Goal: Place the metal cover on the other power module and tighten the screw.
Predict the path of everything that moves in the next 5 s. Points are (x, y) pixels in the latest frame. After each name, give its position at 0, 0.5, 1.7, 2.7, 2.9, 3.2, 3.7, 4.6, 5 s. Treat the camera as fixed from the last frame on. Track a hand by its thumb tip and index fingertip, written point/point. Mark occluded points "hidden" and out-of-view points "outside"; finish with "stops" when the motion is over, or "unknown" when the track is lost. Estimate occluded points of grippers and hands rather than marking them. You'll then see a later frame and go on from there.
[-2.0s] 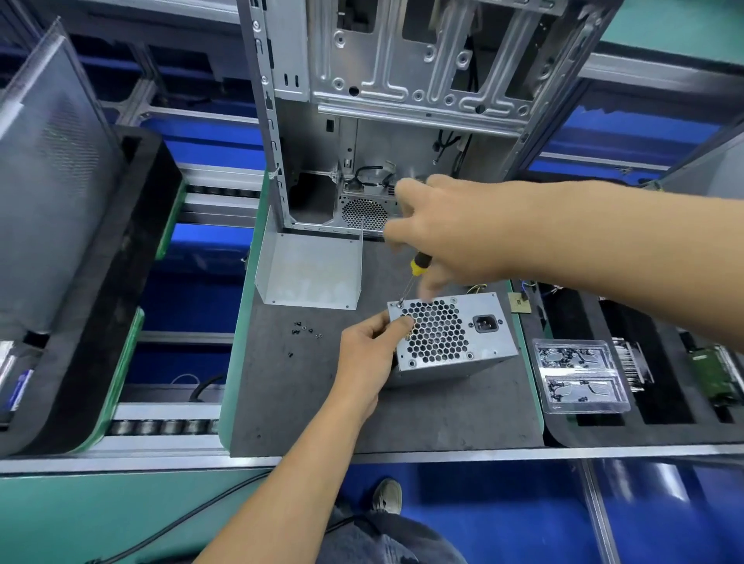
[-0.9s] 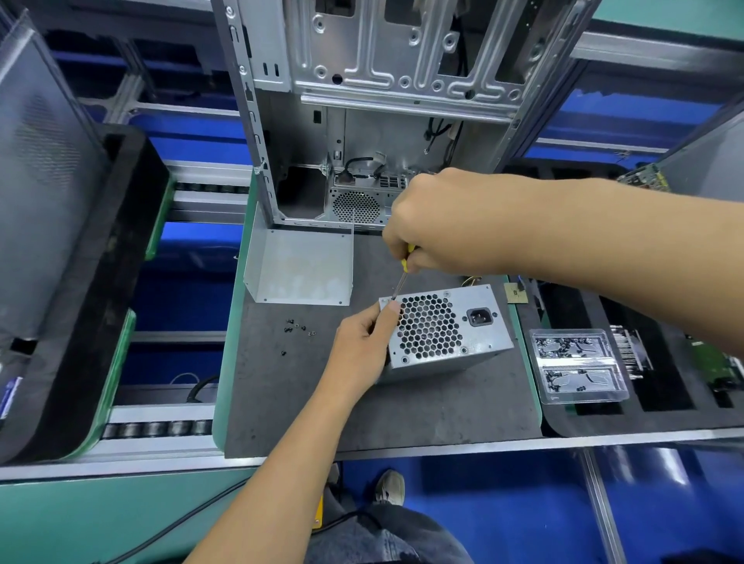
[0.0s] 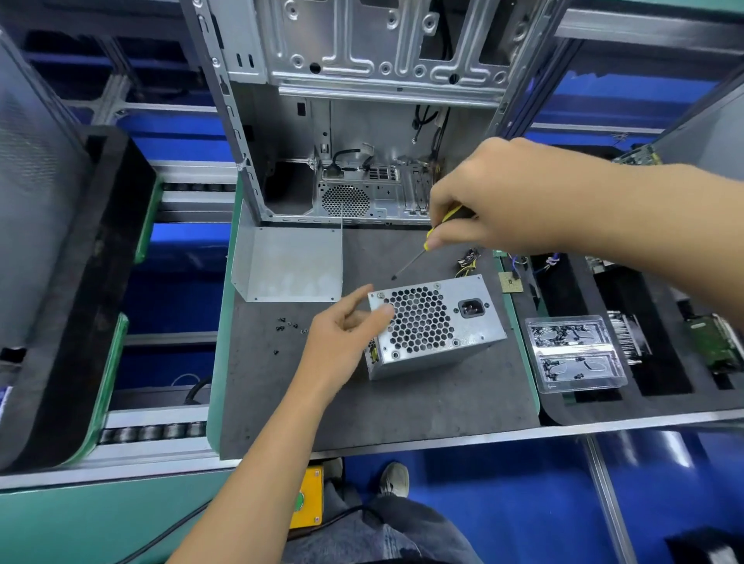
yellow and black screwdriver: (437, 230) (454, 236) (377, 257) (388, 248) (417, 228) (448, 236) (445, 244) (425, 249) (403, 233)
metal power supply module with wires: (437, 322) (437, 320) (422, 336) (428, 326) (436, 319) stops
left hand: (386, 301)/(383, 288) (385, 311)/(398, 300) (383, 309)/(394, 320) (384, 308)/(392, 326) (382, 302)/(396, 327) (376, 294)/(401, 321) (376, 293)/(397, 317) (375, 289)/(369, 336) (374, 288)/(359, 334)
right hand: (416, 246)/(438, 230) (441, 237)/(454, 231) (377, 294)/(406, 283) (378, 280)/(414, 270) (431, 228)/(431, 225) (474, 201)/(474, 229) (461, 205)/(468, 234) (420, 225)/(439, 236) (379, 247)/(400, 221)

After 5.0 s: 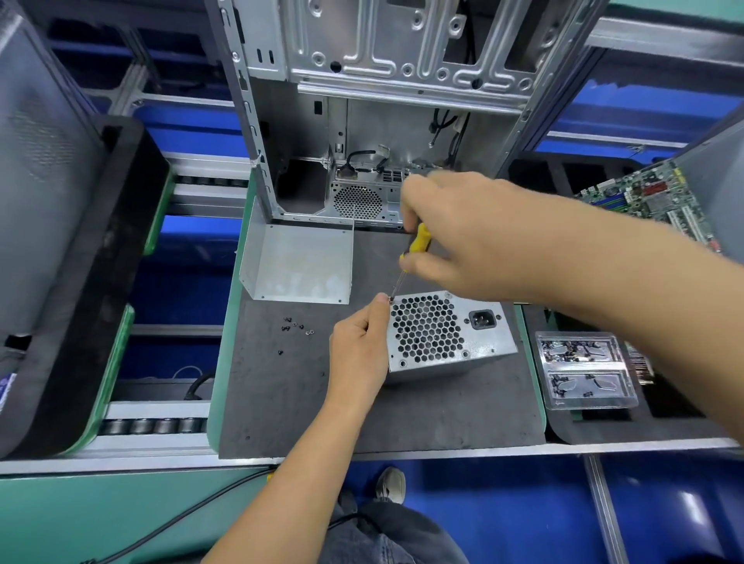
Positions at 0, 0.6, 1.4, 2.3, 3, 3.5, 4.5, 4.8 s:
yellow and black screwdriver: (420, 242) (406, 267) (392, 263) (399, 271) (412, 270) (425, 251) (451, 347) (450, 355)
left hand: (385, 295)/(367, 341) (400, 313)/(409, 334) (403, 313)/(393, 346) (408, 314)/(409, 329) (407, 315)/(412, 329) (382, 302)/(395, 310) (355, 343)/(364, 334) (361, 344)/(368, 337)
right hand: (395, 255)/(417, 229) (390, 242)/(431, 232) (397, 249)/(420, 241) (412, 245)/(427, 246) (411, 278)/(440, 253) (414, 260)/(437, 236) (457, 348)/(453, 360) (453, 359)/(448, 362)

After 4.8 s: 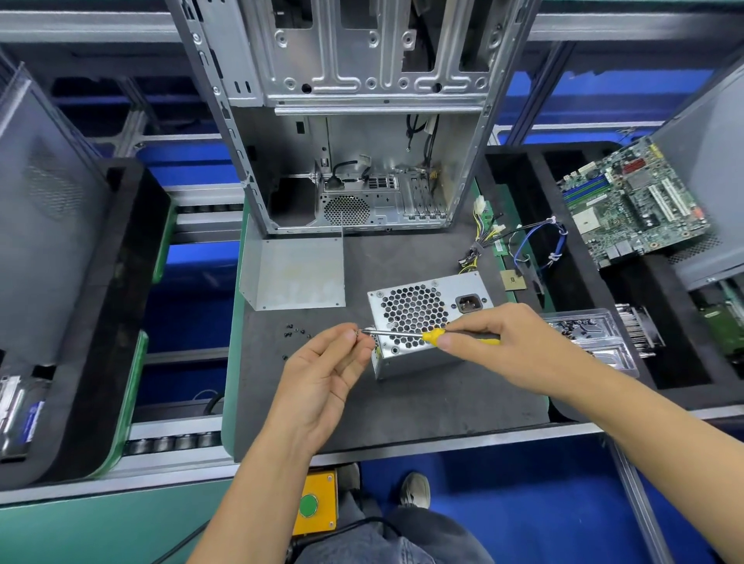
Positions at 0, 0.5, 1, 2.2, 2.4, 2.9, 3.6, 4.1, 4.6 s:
yellow and black screwdriver: (436, 337) (430, 340) (435, 348) (457, 306) (455, 303) (464, 302) (442, 296) (426, 294) (401, 307)
left hand: (353, 337)/(359, 330) (350, 336)/(356, 329) (356, 342)/(364, 336) (374, 347)/(372, 329) (381, 345)/(379, 331) (375, 344)/(379, 345) (390, 344)/(382, 344) (403, 351)/(400, 342) (400, 357)/(384, 315)
right hand: (439, 340)/(435, 344) (433, 336)/(427, 352) (436, 338)/(440, 366) (441, 305)/(442, 304) (437, 293)/(441, 301) (442, 293)/(453, 304) (404, 310)/(434, 308) (373, 328)/(429, 304) (381, 299)/(425, 274)

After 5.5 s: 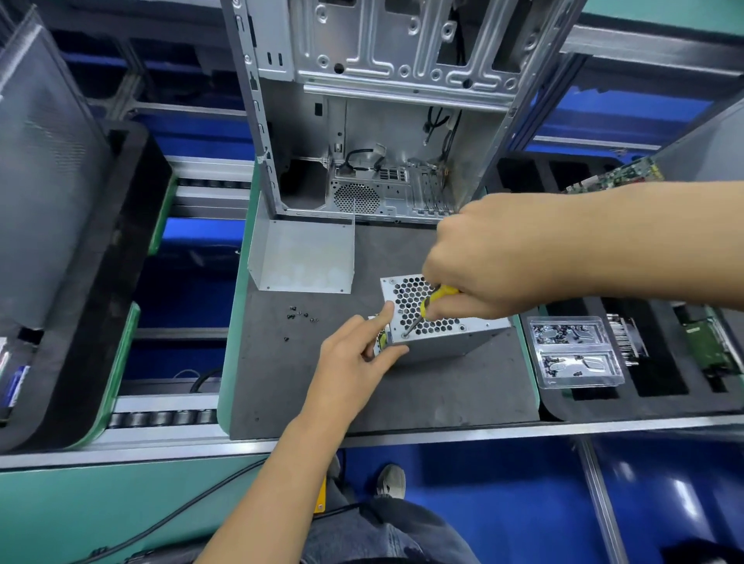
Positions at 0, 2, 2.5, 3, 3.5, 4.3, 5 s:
yellow and black screwdriver: (432, 302) (428, 285) (494, 303) (467, 339) (461, 339) (479, 321) (582, 285)
left hand: (400, 345)/(390, 299) (352, 342)/(359, 317) (362, 316)/(365, 311) (371, 306)/(376, 300) (373, 297)/(376, 292) (391, 288)/(387, 279) (435, 306)/(444, 298)
right hand: (420, 307)/(469, 272) (429, 266)/(455, 249) (513, 293)/(519, 331) (479, 329)/(490, 373) (484, 327)/(500, 379) (491, 338)/(483, 323) (612, 257)/(595, 283)

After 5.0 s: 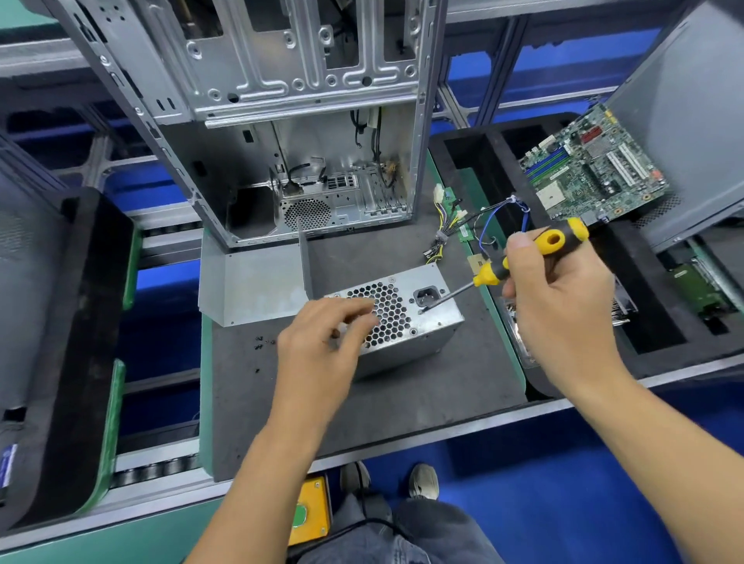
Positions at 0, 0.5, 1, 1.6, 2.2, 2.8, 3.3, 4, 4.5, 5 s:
yellow and black screwdriver: (500, 267) (472, 279) (457, 277) (426, 281) (396, 291) (443, 353) (484, 261) (466, 286) (442, 297) (415, 300)
metal power supply module with wires: (398, 314) (397, 306) (396, 306) (397, 307) (401, 316) (423, 383) (405, 315) (400, 310) stops
left hand: (370, 315)/(376, 305) (408, 341)/(407, 317) (412, 333)/(408, 323) (416, 332)/(408, 323) (428, 301)/(426, 305) (448, 384)/(418, 306) (387, 280)/(392, 267) (412, 332)/(408, 327) (407, 332)/(405, 333) (412, 330)/(408, 326)
right hand: (520, 233)/(514, 262) (474, 251)/(482, 271) (450, 263)/(466, 278) (399, 278)/(439, 250) (411, 288)/(417, 256) (388, 295)/(446, 281) (504, 193)/(528, 225) (465, 234)/(494, 258) (427, 278)/(457, 261) (394, 293)/(435, 273)

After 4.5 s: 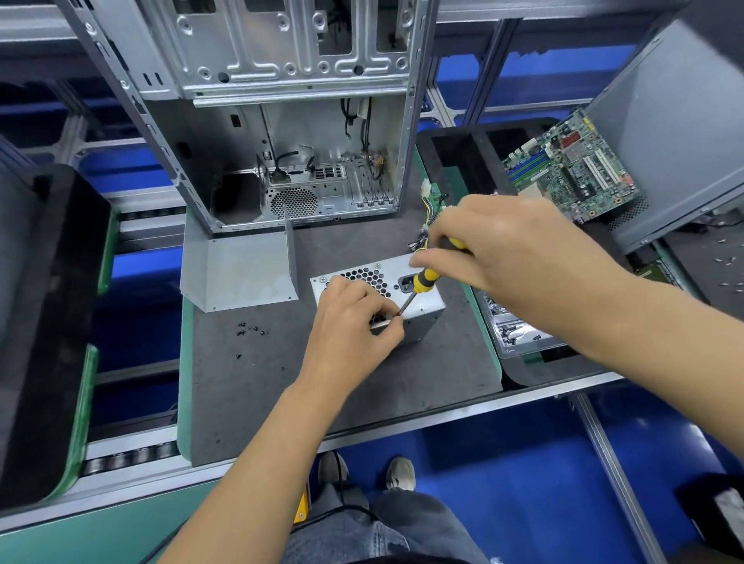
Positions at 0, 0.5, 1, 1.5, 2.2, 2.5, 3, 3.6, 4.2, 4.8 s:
yellow and black screwdriver: (427, 277) (402, 279) (410, 283) (411, 282) (400, 292) (415, 282) (403, 305) (524, 252) (453, 327) (453, 327)
metal power supply module with wires: (384, 297) (382, 300) (381, 298) (382, 299) (381, 300) (382, 299) (382, 301) (402, 302) (370, 300) (374, 314)
left hand: (391, 319)/(388, 319) (395, 316)/(392, 313) (401, 314)/(390, 315) (401, 324)/(387, 311) (401, 323)/(386, 312) (402, 324)/(387, 292) (401, 321)/(389, 285) (391, 344)/(381, 274) (384, 346)/(374, 328) (381, 360)/(374, 342)
right hand: (413, 259)/(441, 247) (380, 275)/(420, 255) (410, 288)/(419, 253) (413, 270)/(417, 264) (396, 284)/(417, 266) (413, 258)/(432, 257) (400, 270)/(399, 257) (519, 242)/(505, 266) (439, 230)/(431, 248) (429, 211)/(429, 213)

